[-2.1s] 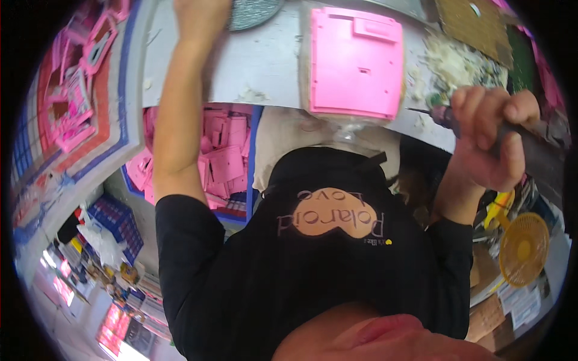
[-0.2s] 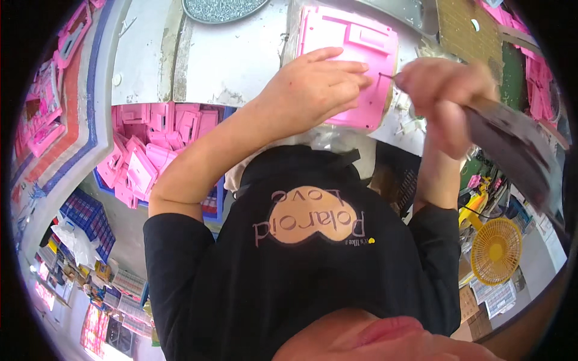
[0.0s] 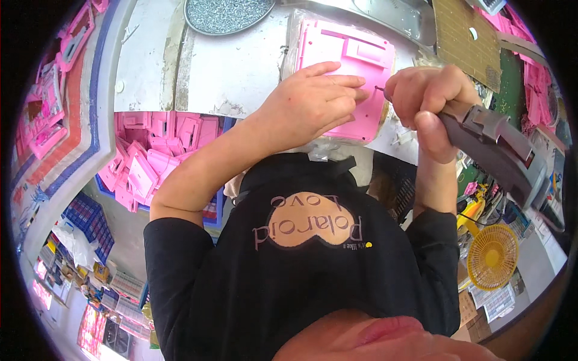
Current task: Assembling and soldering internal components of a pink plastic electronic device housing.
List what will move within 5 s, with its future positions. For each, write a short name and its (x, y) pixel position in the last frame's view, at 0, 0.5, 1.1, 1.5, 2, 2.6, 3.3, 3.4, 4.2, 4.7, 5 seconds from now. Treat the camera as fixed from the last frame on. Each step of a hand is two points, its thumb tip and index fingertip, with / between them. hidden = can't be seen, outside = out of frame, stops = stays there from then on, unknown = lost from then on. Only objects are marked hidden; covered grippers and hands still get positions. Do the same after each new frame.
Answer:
dark electric screwdriver: (474, 137) (491, 50) (478, 145) (484, 75) outside (437, 11) (441, 110) (434, 125) (442, 137) (395, 190) (363, 229)
left hand: (346, 117)/(355, 105) (352, 119)/(355, 109) (332, 113)/(327, 103) (291, 66)/(281, 64) (335, 114)/(316, 117) (331, 108)/(321, 101) (271, 30)/(268, 25) (240, 2)/(235, 1) (295, 98)/(292, 89) (303, 123)/(326, 100) (308, 121)/(330, 99)
right hand: (412, 117)/(432, 111) (441, 27)/(441, 32) (486, 205)/(476, 130) (488, 67)/(454, 28) outside outside (405, 129)/(368, 79) (371, 129)/(351, 81) (399, 183)/(357, 120) (333, 201)/(345, 154) (288, 182)/(308, 166)

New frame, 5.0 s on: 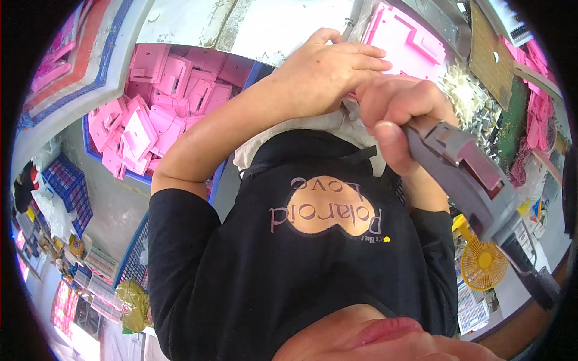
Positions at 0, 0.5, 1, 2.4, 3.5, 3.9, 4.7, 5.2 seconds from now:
closed pink plastic housing: (401, 54) (401, 54) (401, 54) (186, 118) hidden hidden hidden hidden
dark electric screwdriver: (456, 171) (515, 134) (505, 147) (533, 152) (548, 125) hidden hidden hidden
red and green wire pair: hidden hidden hidden hidden hidden hidden (432, 92) (439, 73)
left hand: (354, 92)/(382, 75) (392, 83)/(413, 77) (393, 81)/(413, 74) (168, 128)/(162, 131) unknown
right hand: (371, 128)/(393, 116) (507, 111)/(506, 101) (486, 124)/(481, 121) (538, 153)/(540, 139) (521, 124)/(544, 123) (464, 82)/(440, 53) (414, 74)/(422, 60) (413, 58)/(419, 55)

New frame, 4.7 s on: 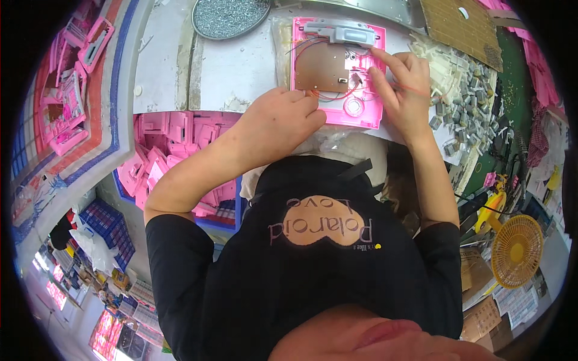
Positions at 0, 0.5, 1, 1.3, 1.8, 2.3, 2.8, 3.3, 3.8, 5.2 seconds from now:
red and green wire pair: (397, 83) (397, 60) (383, 67) (375, 62) (374, 59) (361, 198) (295, 117) (291, 117) (298, 118) (305, 136)
left hand: (305, 126)/(312, 120) (310, 124)/(313, 117) (335, 74)/(339, 62) (336, 72)/(336, 66) (333, 73)/(338, 63) (331, 88)/(346, 75) (335, 131)/(346, 127) (331, 125)/(345, 122) (333, 125)/(345, 121) (307, 149)/(302, 147)
right hand: (372, 71)/(374, 53) (364, 55)/(369, 49) (366, 64)/(361, 52) (363, 58)/(358, 49) (366, 62)/(350, 48) (352, 159)/(346, 148) (367, 89)/(349, 75) (364, 81)/(352, 73) (372, 123)/(373, 114) (313, 133)/(307, 113)

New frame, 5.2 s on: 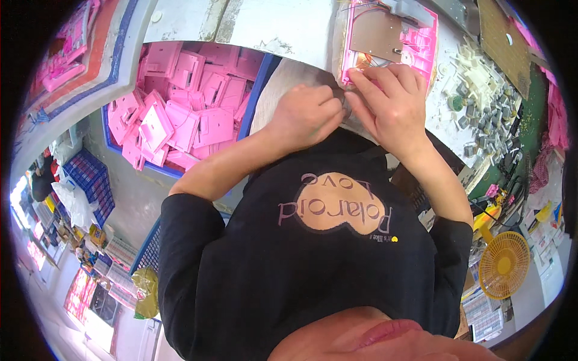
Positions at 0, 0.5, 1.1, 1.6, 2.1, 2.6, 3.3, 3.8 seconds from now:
red and green wire pair: (341, 97) (366, 74) (366, 70) (364, 67) (386, 64) (386, 62) hidden hidden
small round black speaker: hidden hidden hidden (461, 52) (400, 77) stops
left hand: (338, 113)/(334, 109) (340, 91)/(345, 79) (329, 89)/(339, 81) (332, 87)/(344, 79) (330, 77)/(369, 64) (328, 82)/(360, 64) (393, 85)/(399, 78) (391, 81)/(400, 74)
right hand: (353, 96)/(355, 74) (368, 99)/(371, 81) unknown

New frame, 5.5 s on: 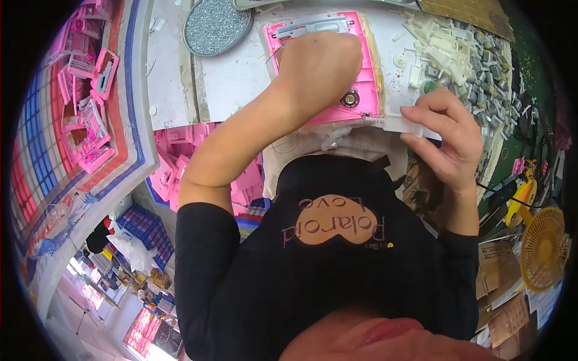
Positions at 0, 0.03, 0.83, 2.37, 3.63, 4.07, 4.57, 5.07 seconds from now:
translucent white plastic piece: (397, 124) (400, 125) (381, 80) (354, 76) stops
small gray plastic latch: hidden hidden hidden (471, 77) (445, 73) (456, 81) (453, 75) (498, 88)
left hand: (356, 57)/(345, 52) (357, 57)/(345, 52) (332, 60)/(329, 53) (330, 89)/(345, 78) (434, 64)/(429, 66) (459, 71)/(443, 77) (434, 81)/(425, 77) (479, 21)/(470, 15)
right hand: (403, 135)/(405, 109) (403, 137)/(405, 111) (398, 92)/(397, 71) (469, 78)/(473, 68) (441, 88)/(436, 53) (449, 95)/(454, 45) (453, 88)/(460, 49) (498, 103)/(497, 99)

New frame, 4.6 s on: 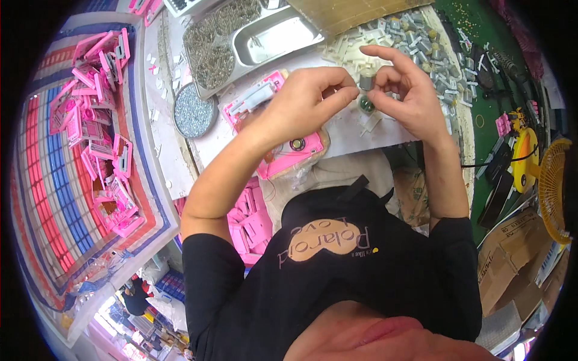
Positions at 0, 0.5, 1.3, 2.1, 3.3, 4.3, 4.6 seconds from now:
small gray plastic latch: (366, 81) (420, 62) (424, 100) (384, 103) (311, 141) (305, 158) (303, 160)
left hand: (351, 98)/(347, 97) (382, 9)/(376, 8) outside outside (311, 160)/(300, 144) (295, 164)/(286, 157) (293, 162)/(288, 157)
right hand: (371, 93)/(362, 54) (426, 76)/(425, 73) (425, 104)/(427, 99) (391, 106)/(384, 86) (317, 154)/(301, 129) (310, 167)/(297, 152) (312, 166)/(296, 157)

